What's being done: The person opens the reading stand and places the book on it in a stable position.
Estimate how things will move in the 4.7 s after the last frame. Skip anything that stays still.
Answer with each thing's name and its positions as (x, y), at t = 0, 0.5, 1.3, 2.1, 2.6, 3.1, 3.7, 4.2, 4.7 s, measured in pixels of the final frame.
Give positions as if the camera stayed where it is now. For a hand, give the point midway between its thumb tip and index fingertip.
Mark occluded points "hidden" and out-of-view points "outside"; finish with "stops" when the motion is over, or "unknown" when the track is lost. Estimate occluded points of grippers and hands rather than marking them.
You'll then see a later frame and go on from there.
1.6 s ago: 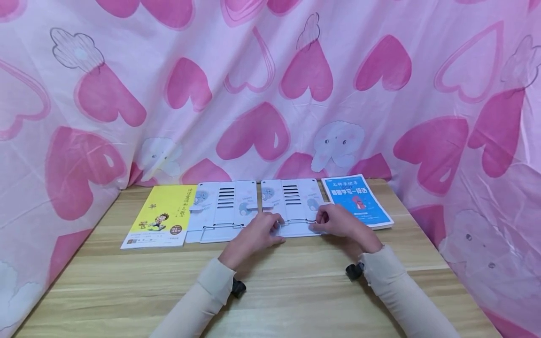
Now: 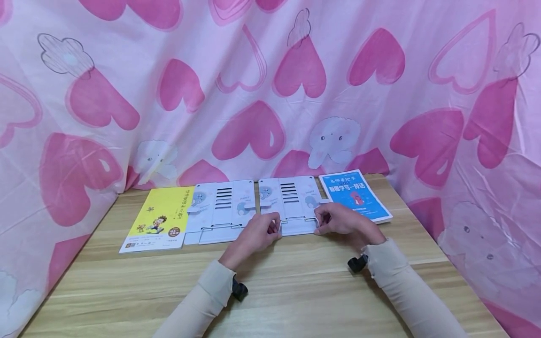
pale blue folding reading stand: (292, 205) (292, 204) (292, 205) (293, 204) (293, 201) (296, 202) (296, 197) stops
left hand: (281, 236) (284, 226) (265, 206) (269, 207) (266, 200) (263, 195) (264, 191) stops
right hand: (319, 232) (318, 231) (321, 198) (319, 196) (324, 191) (328, 186) (331, 182) (333, 182) (331, 187)

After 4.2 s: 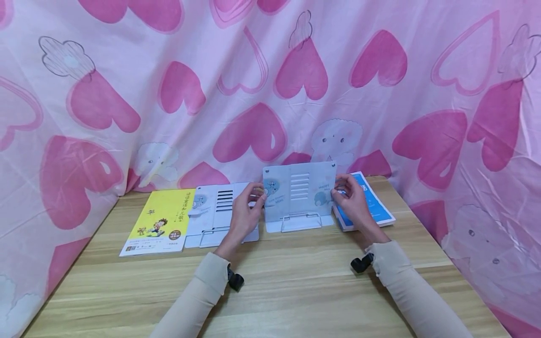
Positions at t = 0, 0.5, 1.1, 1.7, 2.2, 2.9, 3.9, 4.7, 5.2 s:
pale blue folding reading stand: (299, 196) (300, 196) (297, 200) (295, 200) (292, 201) (287, 203) stops
left hand: (267, 192) (266, 192) (262, 194) (259, 199) (260, 197) (265, 196) (274, 195) stops
right hand: (335, 184) (333, 190) (331, 199) (328, 205) (327, 214) (310, 224) (290, 226) (312, 224) (310, 227)

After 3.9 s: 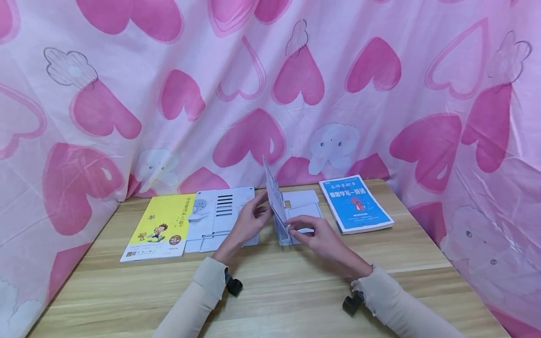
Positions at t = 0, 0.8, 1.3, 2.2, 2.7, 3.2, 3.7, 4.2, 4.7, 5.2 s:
pale blue folding reading stand: (281, 209) (282, 210) (283, 209) (285, 207) (294, 211) (297, 210) (296, 210) (294, 209) (295, 208) (298, 207)
left hand: (273, 199) (273, 203) (270, 202) (268, 195) (286, 210) (294, 218) (283, 211) (272, 218) (274, 219) (277, 220)
right hand: (289, 229) (311, 227) (309, 231) (312, 224) (307, 228) (306, 228) (297, 229) (281, 227) (284, 225) (295, 221)

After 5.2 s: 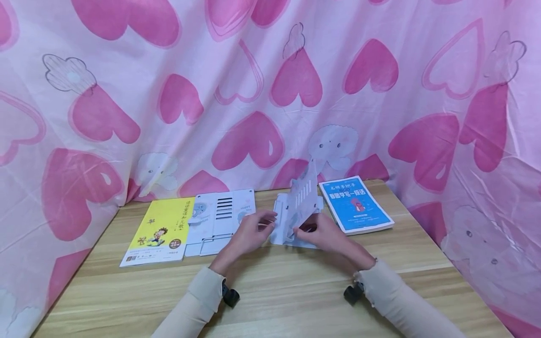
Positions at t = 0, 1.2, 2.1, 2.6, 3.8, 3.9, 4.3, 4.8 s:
pale blue folding reading stand: (298, 208) (299, 200) (300, 198) (297, 202) (293, 194) stops
left hand: (276, 222) (272, 219) (269, 210) (268, 206) (268, 205) (267, 204) (268, 204) (311, 214)
right hand: (294, 223) (315, 216) (325, 212) (326, 210) (326, 205) (325, 203) (324, 199) (363, 195)

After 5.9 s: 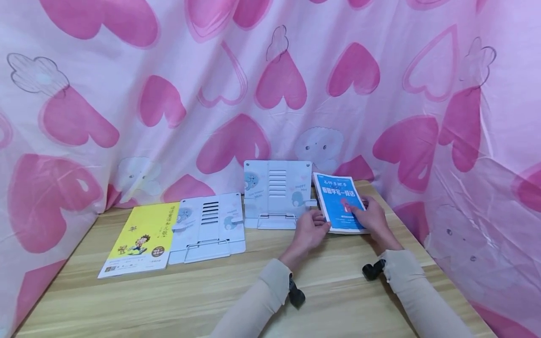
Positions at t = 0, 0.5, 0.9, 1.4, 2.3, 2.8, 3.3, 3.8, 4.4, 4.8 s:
blue book: (342, 203) (343, 193) (336, 188) (318, 185) (280, 179) (280, 186) (281, 189) (281, 190) (280, 189) (285, 190)
left hand: (331, 220) (329, 215) (316, 209) (293, 203) (255, 196) (257, 201) stops
right hand: (360, 200) (363, 190) (363, 184) (346, 182) (308, 182) (307, 186) (308, 188) (306, 190) (306, 193) (311, 198)

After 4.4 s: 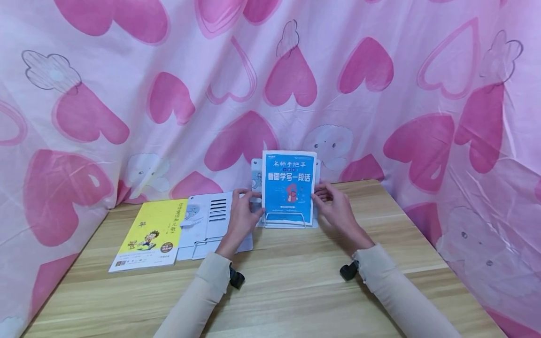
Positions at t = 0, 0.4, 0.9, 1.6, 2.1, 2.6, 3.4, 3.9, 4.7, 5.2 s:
pale blue folding reading stand: (286, 193) (291, 194) (308, 193) (320, 194) stops
blue book: (288, 188) (294, 188) (311, 188) (322, 190) stops
left hand: (263, 203) (267, 201) (283, 198) (294, 197) (290, 196) (273, 205) (226, 221) (207, 234) (202, 246) (200, 251)
right hand: (314, 192) (319, 197) (342, 193) (350, 196) (351, 195) (352, 192) (306, 184) (251, 211) (234, 240) (230, 248)

